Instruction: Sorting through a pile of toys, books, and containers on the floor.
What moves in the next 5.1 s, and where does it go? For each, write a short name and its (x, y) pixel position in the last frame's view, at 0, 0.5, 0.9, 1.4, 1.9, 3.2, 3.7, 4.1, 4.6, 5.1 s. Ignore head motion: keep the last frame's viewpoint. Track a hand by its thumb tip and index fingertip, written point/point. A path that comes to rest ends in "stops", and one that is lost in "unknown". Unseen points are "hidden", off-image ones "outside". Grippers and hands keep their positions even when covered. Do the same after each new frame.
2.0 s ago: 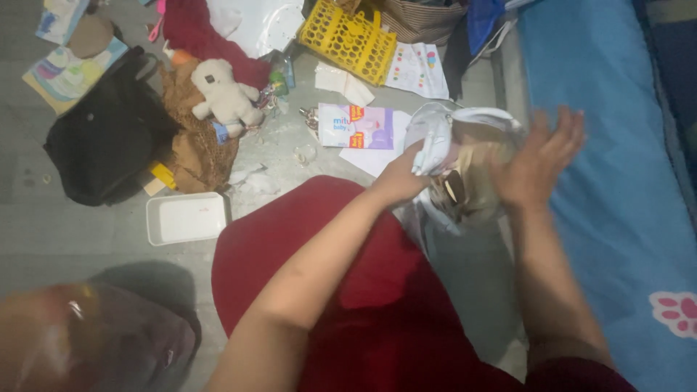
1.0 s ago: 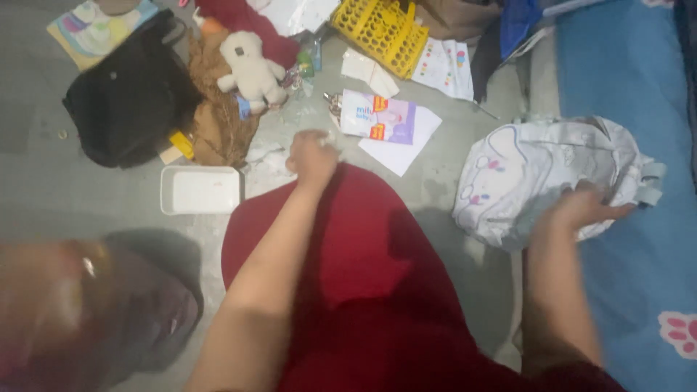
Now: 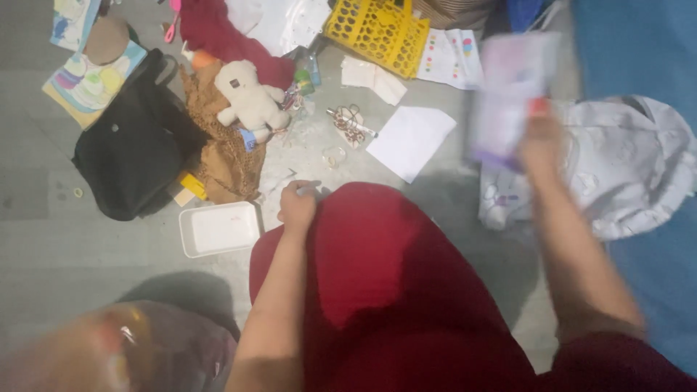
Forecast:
white worksheet with black figures: (412, 142) (412, 142) (412, 142) (390, 107) (309, 98) (28, 241) (35, 273) (96, 260) hidden hidden
white worksheet with colored dots: (450, 58) (450, 58) (450, 58) (450, 58) (463, 70) (137, 221) (137, 237) (177, 216) (150, 149) (131, 149)
black bag: (136, 147) (136, 147) (136, 147) (136, 147) (136, 147) (88, 145) (172, 12) (439, 31) (418, 73) (418, 73)
left hand: (308, 189)/(305, 185) (309, 180)/(304, 172) (301, 182)/(297, 175) (384, 140)/(354, 113) (306, 144)/(293, 130) (132, 247)/(126, 238) (134, 266)/(120, 256) (168, 246)/(124, 258) (175, 186)/(156, 153) (133, 164)/(107, 128)
right hand: (535, 133)/(542, 113) outside (416, 164)/(421, 139) (419, 110)/(415, 109) (455, 94)/(463, 75) (132, 106)/(137, 81) (248, 42)/outside (464, 66)/(507, 57) (247, 203)/(223, 178) (275, 141)/(270, 130)

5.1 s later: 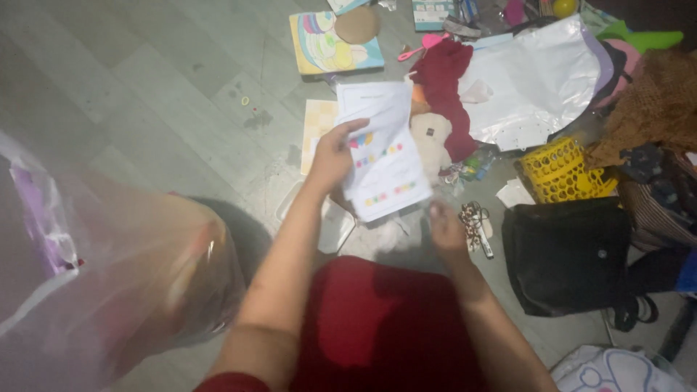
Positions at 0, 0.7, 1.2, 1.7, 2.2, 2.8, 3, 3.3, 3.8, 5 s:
white worksheet with colored dots: (381, 152) (366, 154) (374, 176) stops
cream teddy bear: (432, 145) (429, 141) (453, 147) (459, 187) (445, 182) (422, 190) (440, 192) (414, 191) (450, 189) (417, 225)
left hand: (354, 155)/(367, 125) (354, 173)/(332, 147) (420, 172)/(401, 143) (434, 161)/(410, 133) (422, 160)/(421, 158) (401, 177)/(396, 171) (400, 177)/(396, 167) (403, 192)/(394, 177) (412, 231)/(401, 171) (392, 203)/(393, 190)
right hand: (432, 211)/(432, 200) (423, 154)/(442, 154) (448, 170)/(475, 154) (470, 209)/(489, 184) (451, 222)/(483, 193) (445, 204)/(475, 176) (431, 205)/(456, 179) (431, 208)/(445, 192) (472, 202)/(489, 180) (414, 250)/(449, 196)

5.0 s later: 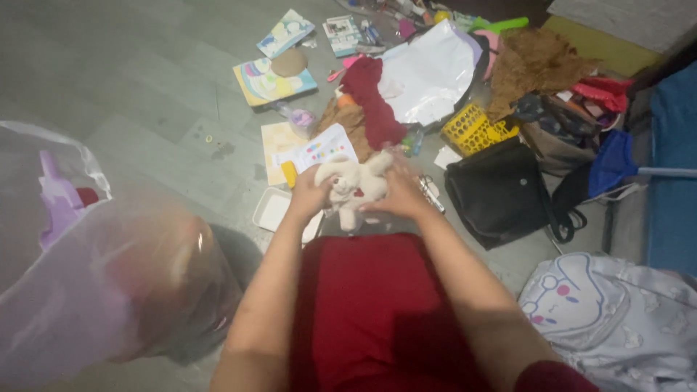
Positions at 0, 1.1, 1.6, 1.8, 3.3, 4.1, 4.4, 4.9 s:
cream teddy bear: (357, 185) (428, 180) outside outside hidden hidden hidden hidden
blue coloring book with macaron page: (272, 82) (272, 82) (272, 82) (272, 82) (272, 82) (276, 97) (350, 173) (361, 149)
loose pastel coloring pages: (285, 33) (285, 33) (285, 33) (285, 33) (285, 33) (247, 34) (291, 119) (316, 113)
gold paper plate with brown underside: (289, 62) (289, 62) (289, 62) (289, 62) (289, 62) (267, 62) (332, 120) (402, 160)
left hand: (335, 175)/(333, 166) (353, 190)/(347, 177) (368, 192)/(367, 178) (385, 194)/(386, 182) (235, 170)/(233, 171) (246, 138)/(247, 142) (314, 156)/(328, 146) (344, 155)/(349, 124)
right hand: (360, 206)/(377, 159) (425, 199)/(436, 185) outside outside (269, 91)/(266, 86) (321, 83)/(312, 69) (400, 164)/(389, 147) (388, 131)/(398, 110)

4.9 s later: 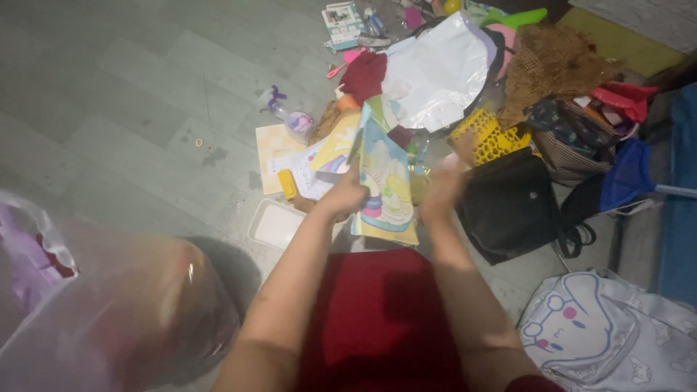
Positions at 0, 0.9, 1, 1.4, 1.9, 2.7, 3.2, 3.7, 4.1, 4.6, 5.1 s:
blue coloring book with macaron page: (387, 185) (407, 216) (405, 213) (403, 203) (404, 211) (405, 211) (375, 213) (370, 212) (379, 212) (386, 184) (349, 258)
loose pastel coloring pages: (340, 147) (339, 120) (341, 140) (350, 167) (358, 165) (392, 252) (377, 247) (366, 261) (330, 224) (283, 174) (312, 253)
left hand: (369, 191)/(373, 156) (334, 174)/(305, 156) (342, 185)/(312, 157) (354, 219)/(365, 196) (371, 234)/(355, 185) (382, 250)/(378, 222) (391, 206)/(390, 202) (371, 202)/(387, 211) (350, 218)/(346, 207) (297, 200)/(302, 196) (317, 206)/(327, 210)
right hand: (415, 166)/(425, 144) (452, 220)/(449, 206) (450, 219)/(448, 204) (451, 212)/(450, 198) (453, 220)/(454, 208) (443, 219)/(437, 207) (397, 228)/(395, 207) (386, 235)/(399, 201) (424, 228)/(418, 214) (480, 220)/(476, 199) (392, 242)/(385, 224)

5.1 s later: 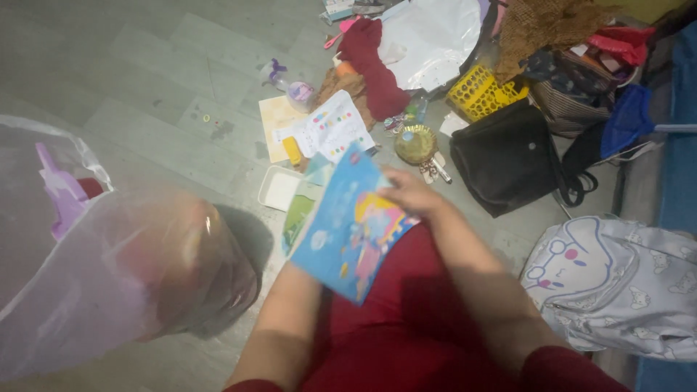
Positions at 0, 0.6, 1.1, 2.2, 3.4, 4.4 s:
white worksheet with colored dots: (334, 127) (334, 127) (309, 151) (195, 201) (213, 189) (249, 211)
blue coloring book with macaron page: (351, 226) (344, 191) (257, 235) (163, 207) (188, 192) (261, 201)
small yellow box: (292, 150) (292, 150) (292, 150) (257, 183) (305, 198) hidden
beige checkered notebook: (280, 125) (280, 125) (280, 125) (280, 125) (323, 119) (319, 151)
left hand: (304, 162)/(314, 165) (296, 181)/(315, 177) (242, 239)/(238, 234) (189, 226)/(180, 221) (207, 209)/(201, 205) (258, 209)/(210, 212)
right hand: (379, 192)/(373, 177) (372, 177)/(370, 170) (326, 204)/(328, 163) (273, 199)/(266, 196) (353, 169)/(349, 167) (373, 163)/(373, 162)

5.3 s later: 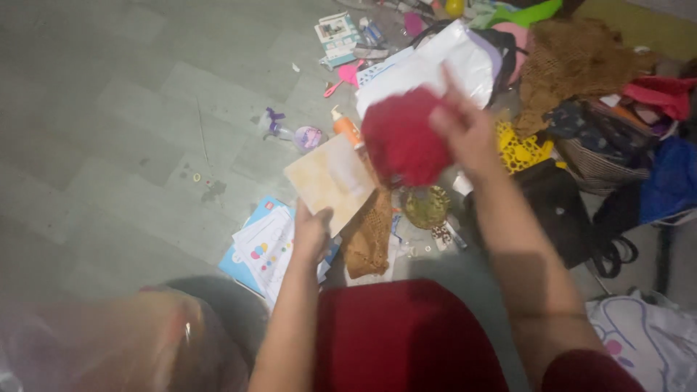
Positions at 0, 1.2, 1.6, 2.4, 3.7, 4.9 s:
beige checkered notebook: (330, 183) (376, 212) (362, 215) (349, 224) hidden (291, 295)
dark red cloth: (406, 136) (447, 113) (307, 60) (211, 88) stops
white plastic mailer bag: (436, 76) (436, 76) (436, 76) (411, 136) (336, 242) outside
left hand: (332, 211)/(322, 186) (355, 228)/(348, 217) (332, 234)/(328, 225) (323, 238)/(318, 234) (291, 280)/(290, 235) outside
right hand: (420, 128)/(422, 105) (444, 89)/(430, 86) outside (440, 152)/(455, 160) (416, 225)/(419, 221) outside

